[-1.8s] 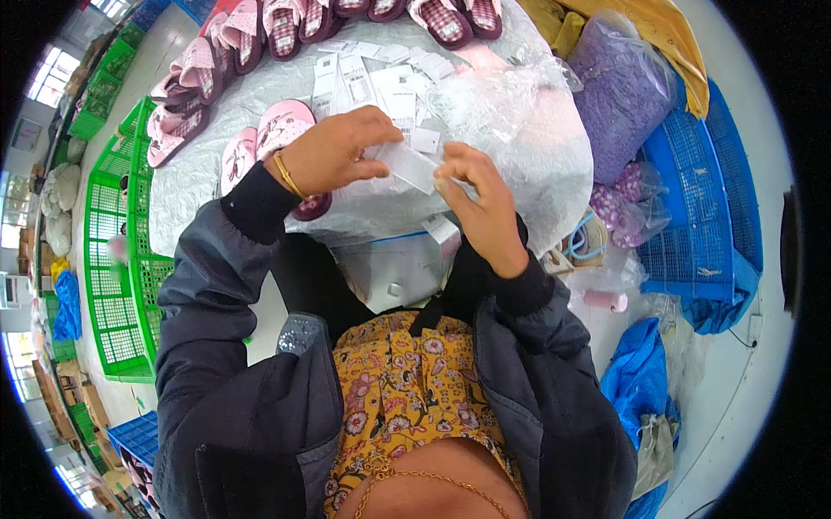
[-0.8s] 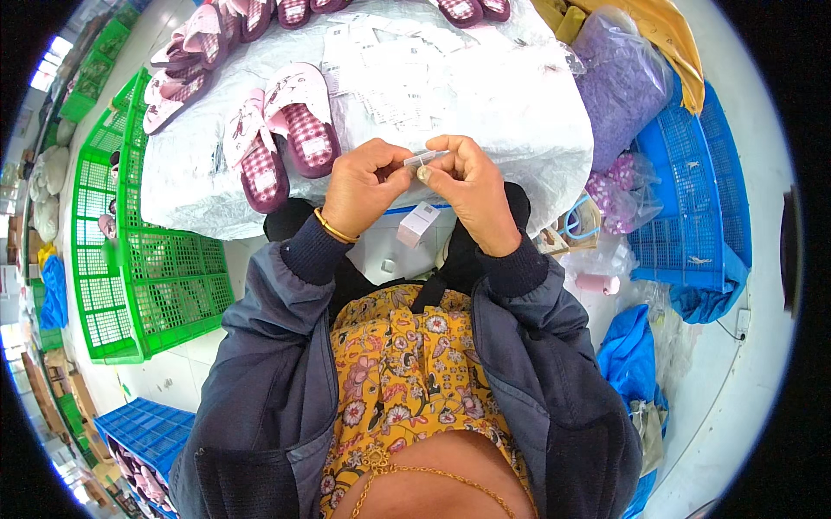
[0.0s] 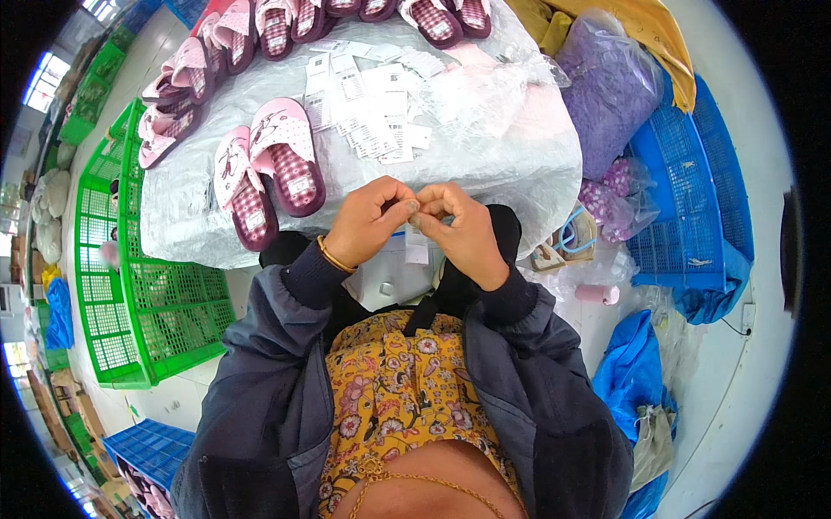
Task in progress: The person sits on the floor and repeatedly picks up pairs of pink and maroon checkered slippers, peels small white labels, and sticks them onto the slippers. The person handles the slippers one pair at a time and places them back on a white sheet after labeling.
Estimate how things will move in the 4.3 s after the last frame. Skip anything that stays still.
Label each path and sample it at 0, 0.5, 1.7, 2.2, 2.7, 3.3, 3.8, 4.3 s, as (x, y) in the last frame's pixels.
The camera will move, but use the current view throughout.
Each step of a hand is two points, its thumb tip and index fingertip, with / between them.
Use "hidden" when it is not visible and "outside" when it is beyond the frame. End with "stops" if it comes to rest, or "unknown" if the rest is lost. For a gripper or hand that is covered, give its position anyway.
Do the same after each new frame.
bunch of paper tags on a string: (417, 245) (436, 236) (403, 246) (374, 263) (312, 243) (311, 236) stops
left hand: (410, 208)/(408, 205) (415, 149)/(420, 129) (401, 211)/(406, 216) (372, 228)/(371, 221) (275, 159)/(276, 154) (279, 157)/(289, 147) stops
right hand: (415, 217)/(420, 201) (437, 208)/(437, 204) (415, 229)/(418, 220) (386, 233)/(386, 229) (279, 171)/(282, 164) (295, 170)/(303, 157) (295, 168)/(305, 159) (285, 162)/(299, 152)

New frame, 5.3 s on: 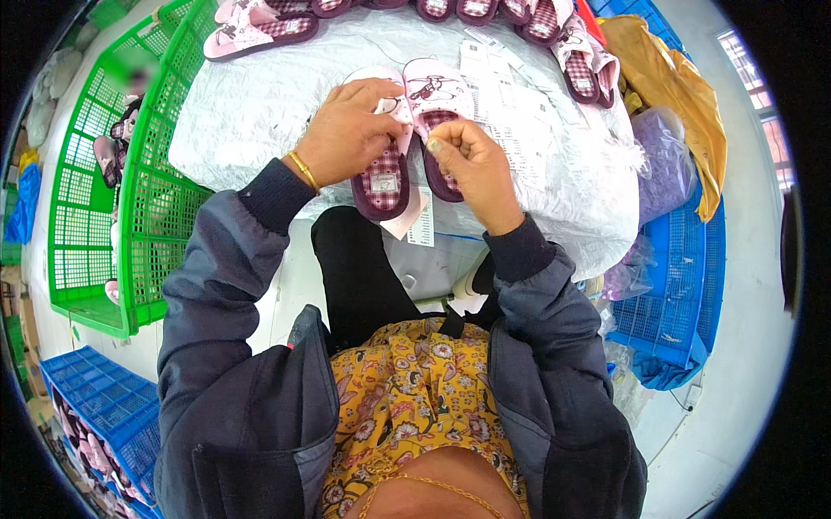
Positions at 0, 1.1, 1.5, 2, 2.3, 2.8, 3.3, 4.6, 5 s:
bunch of paper tags on a string: (412, 221) (411, 229) (408, 227) (409, 220) (413, 218) (423, 233) (461, 176) (437, 190) (436, 180)
left hand: (385, 136)/(399, 122) (397, 135)/(410, 126) (402, 129)/(409, 120) (407, 132)/(412, 121) (405, 130)/(408, 121) (400, 133)/(407, 122) (395, 131)/(404, 121) (385, 96)/(389, 103) (406, 117)/(413, 123)
right hand: (433, 145)/(434, 139) (413, 147)/(419, 132) (416, 143)/(425, 130) (439, 193)/(451, 174) (426, 213)/(439, 198) (421, 211)/(422, 212) (459, 152)/(461, 142) (423, 157)/(423, 151) (436, 147)/(437, 141)

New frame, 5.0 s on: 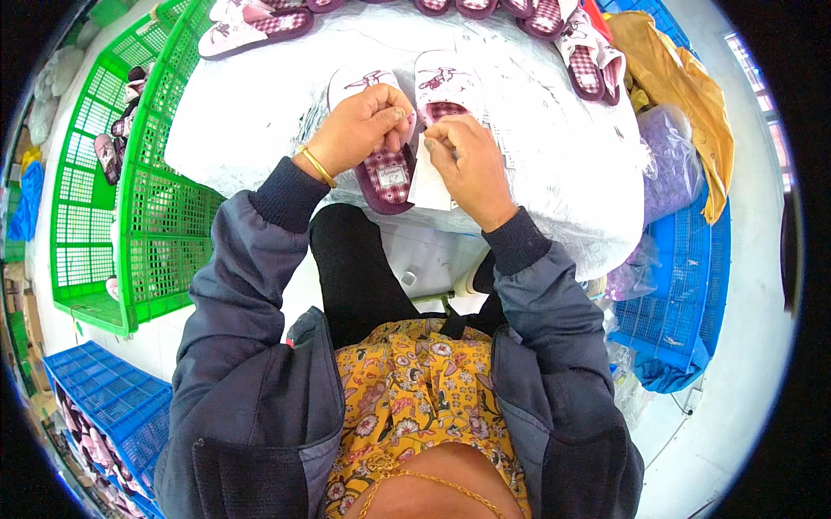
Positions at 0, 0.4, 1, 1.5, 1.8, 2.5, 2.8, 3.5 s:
pink and maroon checkered slipper: (378, 143) (378, 143) (378, 143) (378, 143) (378, 143) (382, 139) (401, 129) outside
pink and maroon checkered slipper: (449, 109) (449, 109) (449, 109) (449, 109) (449, 109) (454, 102) (453, 89) outside
left hand: (400, 113)/(408, 120) (419, 127)/(428, 125) (425, 132)/(426, 126) (424, 139)/(426, 135) (421, 141)/(425, 138) (370, 110)/(364, 102) (316, 109)/(313, 101) (318, 123)/(316, 117)
right hand: (432, 145)/(433, 139) (448, 135)/(445, 127) (442, 138)/(440, 130) (437, 144)/(444, 123) (433, 151)/(437, 126) (412, 135)/(432, 101) (426, 110)/(434, 97) outside

